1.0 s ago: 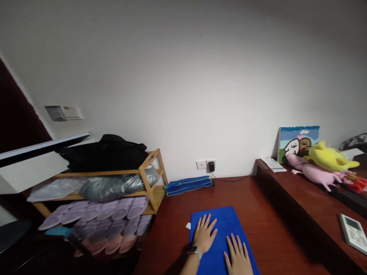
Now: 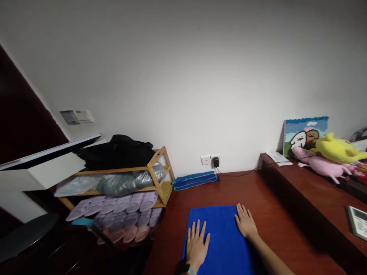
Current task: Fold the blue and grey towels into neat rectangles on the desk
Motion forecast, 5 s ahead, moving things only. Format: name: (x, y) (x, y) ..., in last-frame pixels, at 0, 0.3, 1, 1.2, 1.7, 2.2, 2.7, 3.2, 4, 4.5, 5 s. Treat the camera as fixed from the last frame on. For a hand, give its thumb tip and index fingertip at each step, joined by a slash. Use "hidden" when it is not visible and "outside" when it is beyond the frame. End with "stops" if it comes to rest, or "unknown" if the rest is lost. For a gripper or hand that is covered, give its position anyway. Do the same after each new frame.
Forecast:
left hand: (208, 234)/(204, 221) (233, 218)/(233, 208) (198, 215)/(194, 207) (209, 212)/(204, 203) (213, 215)/(208, 207) (218, 225)/(215, 212) (214, 236)/(208, 223) (207, 246)/(203, 229) (193, 264)/(187, 246) (198, 265)/(191, 247) (235, 263)/(232, 243)
right hand: (235, 215)/(237, 205) (236, 215)/(237, 205) (236, 214)/(238, 205) (236, 214)/(238, 205) (236, 214)/(238, 205) (240, 223)/(242, 212) (239, 231)/(240, 219) (242, 246)/(243, 231) (244, 250)/(244, 234) (245, 261)/(245, 243) (245, 262)/(243, 245)

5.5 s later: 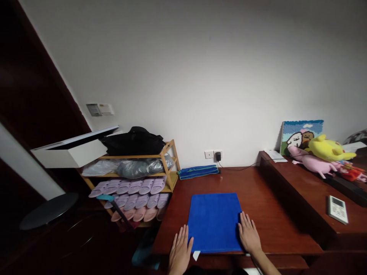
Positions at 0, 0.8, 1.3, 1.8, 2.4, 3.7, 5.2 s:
left hand: (192, 239)/(189, 226) (223, 219)/(219, 208) (202, 218)/(198, 207) (237, 213)/(236, 204) unknown
right hand: (238, 225)/(240, 214) (237, 222)/(239, 212) (234, 212)/(237, 204) (236, 215)/(236, 205) (235, 208)/(237, 200) (232, 201)/(233, 193) (237, 223)/(238, 212)

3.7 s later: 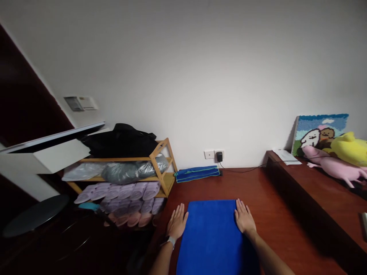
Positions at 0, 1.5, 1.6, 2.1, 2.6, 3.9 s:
left hand: (187, 214)/(183, 205) (191, 247)/(185, 232) (190, 249)/(184, 233) (248, 265)/(245, 241) (189, 268)/(182, 249) (195, 230)/(189, 217)
right hand: (235, 210)/(237, 201) (242, 241)/(243, 226) (243, 243)/(245, 228) (245, 260)/(242, 241) (244, 258)/(246, 241) (239, 229)/(241, 218)

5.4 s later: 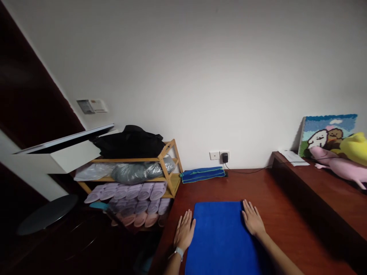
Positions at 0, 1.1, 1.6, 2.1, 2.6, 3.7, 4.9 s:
blue towel with white tag: (221, 235) (221, 235) (221, 235) (236, 232) (258, 220) (259, 184) (260, 185)
blue towel with green trim: (204, 176) (204, 176) (204, 176) (204, 176) (204, 176) (204, 176) (199, 199)
left hand: (195, 220)/(193, 210) (185, 221)/(180, 212) (181, 223)/(178, 214) stops
right hand: (243, 212)/(244, 203) (244, 213)/(245, 204) (246, 210)/(246, 201) (239, 231)/(239, 218) (256, 228)/(256, 215) (253, 196)/(253, 189) (214, 214)/(211, 207)

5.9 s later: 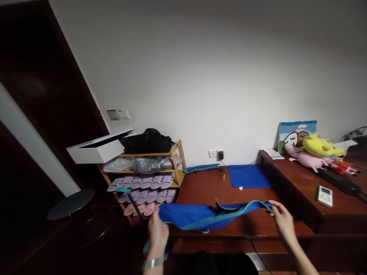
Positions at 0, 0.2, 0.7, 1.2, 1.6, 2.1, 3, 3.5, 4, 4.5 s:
blue towel with green trim: (213, 217) (220, 230) (231, 256) (230, 189) (222, 193) (220, 207) (222, 211) stops
left hand: (163, 206)/(167, 205) (153, 212)/(153, 212) (160, 232)/(151, 232) (182, 163)/(180, 165) (182, 197)/(180, 201) (177, 219)/(177, 220) (172, 222)/(172, 222) (193, 192)/(192, 187) stops
right hand: (268, 206)/(267, 203) (284, 215)/(283, 212) (308, 238)/(306, 229) (281, 160)/(282, 158) (274, 199)/(272, 197) (272, 216)/(272, 215) (272, 220)/(272, 220) (241, 204)/(240, 198) (208, 192)/(210, 186) (246, 189)/(246, 183)

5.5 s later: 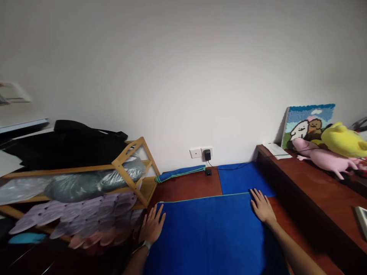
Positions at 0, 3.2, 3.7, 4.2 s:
blue towel with green trim: (211, 238) (173, 259) (173, 258) outside
right hand: (252, 200)/(251, 190) (159, 207)/(155, 209) (158, 210)/(157, 212) (162, 199)/(163, 198)

